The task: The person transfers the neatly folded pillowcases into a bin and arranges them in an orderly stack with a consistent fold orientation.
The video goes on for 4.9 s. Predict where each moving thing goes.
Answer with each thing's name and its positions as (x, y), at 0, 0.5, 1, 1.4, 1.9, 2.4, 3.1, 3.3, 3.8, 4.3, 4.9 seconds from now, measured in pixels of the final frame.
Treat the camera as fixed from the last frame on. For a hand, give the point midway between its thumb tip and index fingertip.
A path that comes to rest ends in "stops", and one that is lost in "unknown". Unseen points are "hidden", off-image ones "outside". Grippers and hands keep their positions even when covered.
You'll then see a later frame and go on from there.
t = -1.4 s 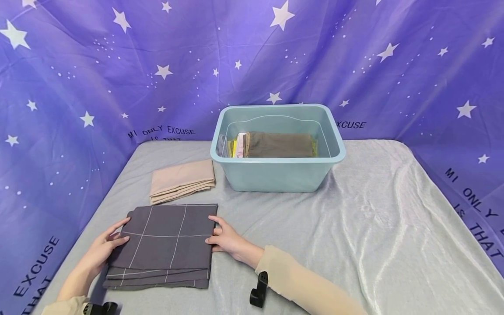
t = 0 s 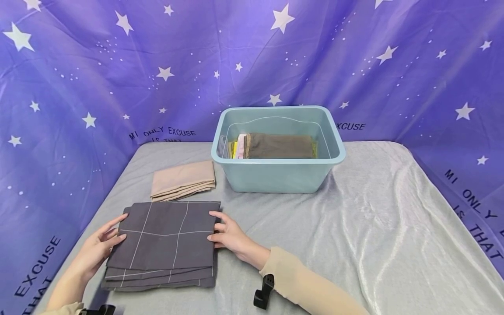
dark gray grid-patterned pillowcase: (166, 243) (167, 240) (167, 237) (168, 233) (169, 229) (169, 226) (176, 216) (179, 213) (189, 207) (200, 200) (218, 190)
left hand: (128, 225) (126, 224) (125, 220) (124, 218) (123, 215) (120, 212) (126, 204) (129, 201) (139, 194) (150, 185) (167, 174)
right hand: (210, 226) (212, 222) (213, 218) (215, 213) (216, 209) (217, 205) (225, 198) (229, 196) (239, 191) (251, 185) (271, 177)

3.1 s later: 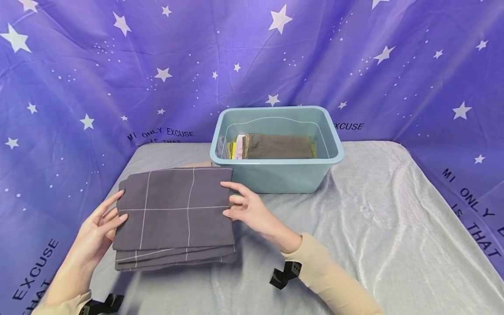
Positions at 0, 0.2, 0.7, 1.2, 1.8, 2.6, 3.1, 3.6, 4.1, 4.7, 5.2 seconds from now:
dark gray grid-patterned pillowcase: (175, 217) (178, 214) (188, 208) (199, 201) (217, 191) (236, 177) (249, 167) (260, 155) (268, 145) (274, 138) (278, 133)
left hand: (124, 205) (128, 203) (137, 195) (149, 186) (165, 175) (184, 158) (197, 146) (210, 134) (218, 124) (227, 117) (234, 113)
right hand: (224, 199) (228, 197) (238, 192) (250, 186) (270, 177) (293, 163) (307, 154) (318, 138) (323, 127) (326, 118) (328, 113)

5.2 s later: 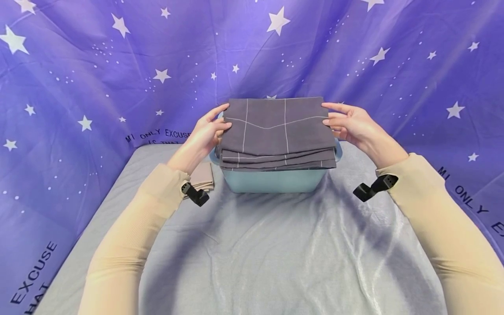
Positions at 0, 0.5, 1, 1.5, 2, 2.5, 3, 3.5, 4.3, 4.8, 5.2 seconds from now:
dark gray grid-patterned pillowcase: (277, 133) (277, 129) (277, 127) (276, 129) (276, 131) (274, 133) (275, 135) (269, 144) stops
left hand: (233, 113) (235, 108) (236, 108) (236, 110) (237, 114) (238, 119) (238, 121) (236, 120) (234, 132) (220, 138) (210, 145)
right hand: (326, 113) (325, 106) (322, 105) (320, 107) (318, 110) (316, 114) (317, 117) (312, 121) (305, 129) (300, 138) (291, 148)

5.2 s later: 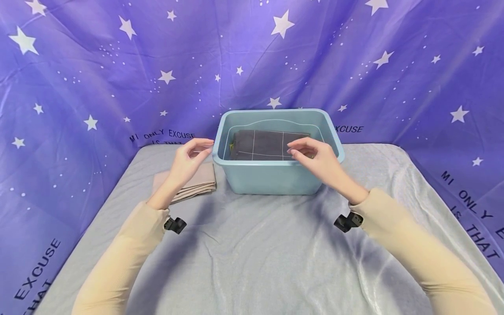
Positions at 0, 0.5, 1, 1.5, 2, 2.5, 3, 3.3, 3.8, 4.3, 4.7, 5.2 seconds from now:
left hand: (213, 146) (202, 155) (191, 166) (183, 173) (176, 178) (169, 183) (163, 187) (160, 187) (159, 188) (155, 186) (152, 185) (148, 185)
right hand: (294, 149) (281, 162) (267, 173) (255, 182) (243, 189) (232, 193) (228, 195) (225, 194) (221, 191) (215, 184) (216, 181) (214, 176)

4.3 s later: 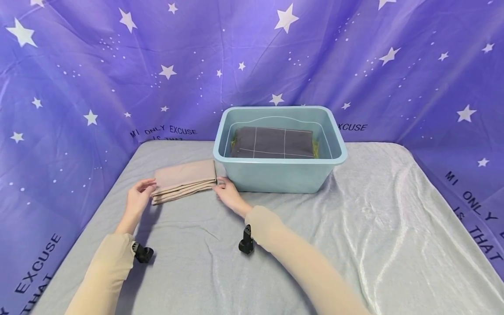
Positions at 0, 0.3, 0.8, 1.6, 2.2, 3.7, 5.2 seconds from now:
folded beige pillowcase: (184, 180) (184, 180) (184, 180) (184, 181) (183, 181) (183, 181) (174, 184)
right hand: (216, 181) (217, 178) (215, 173) (215, 173) (214, 177) (213, 178) (206, 180)

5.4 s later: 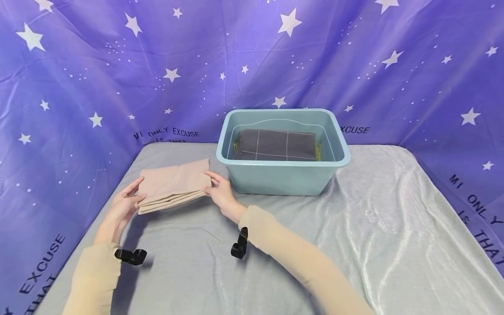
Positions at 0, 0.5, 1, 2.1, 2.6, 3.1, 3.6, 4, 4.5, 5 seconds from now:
folded beige pillowcase: (175, 185) (169, 183) (168, 179) (190, 163) (207, 156) (226, 152) (244, 148) (258, 144) (271, 139) (278, 134)
left hand: (148, 185) (138, 185) (133, 183) (152, 166) (170, 158) (190, 150) (208, 145) (222, 141) (236, 133) (246, 126)
right hand: (207, 181) (203, 179) (204, 174) (230, 160) (248, 154) (266, 149) (284, 146) (299, 143) (314, 140) (320, 133)

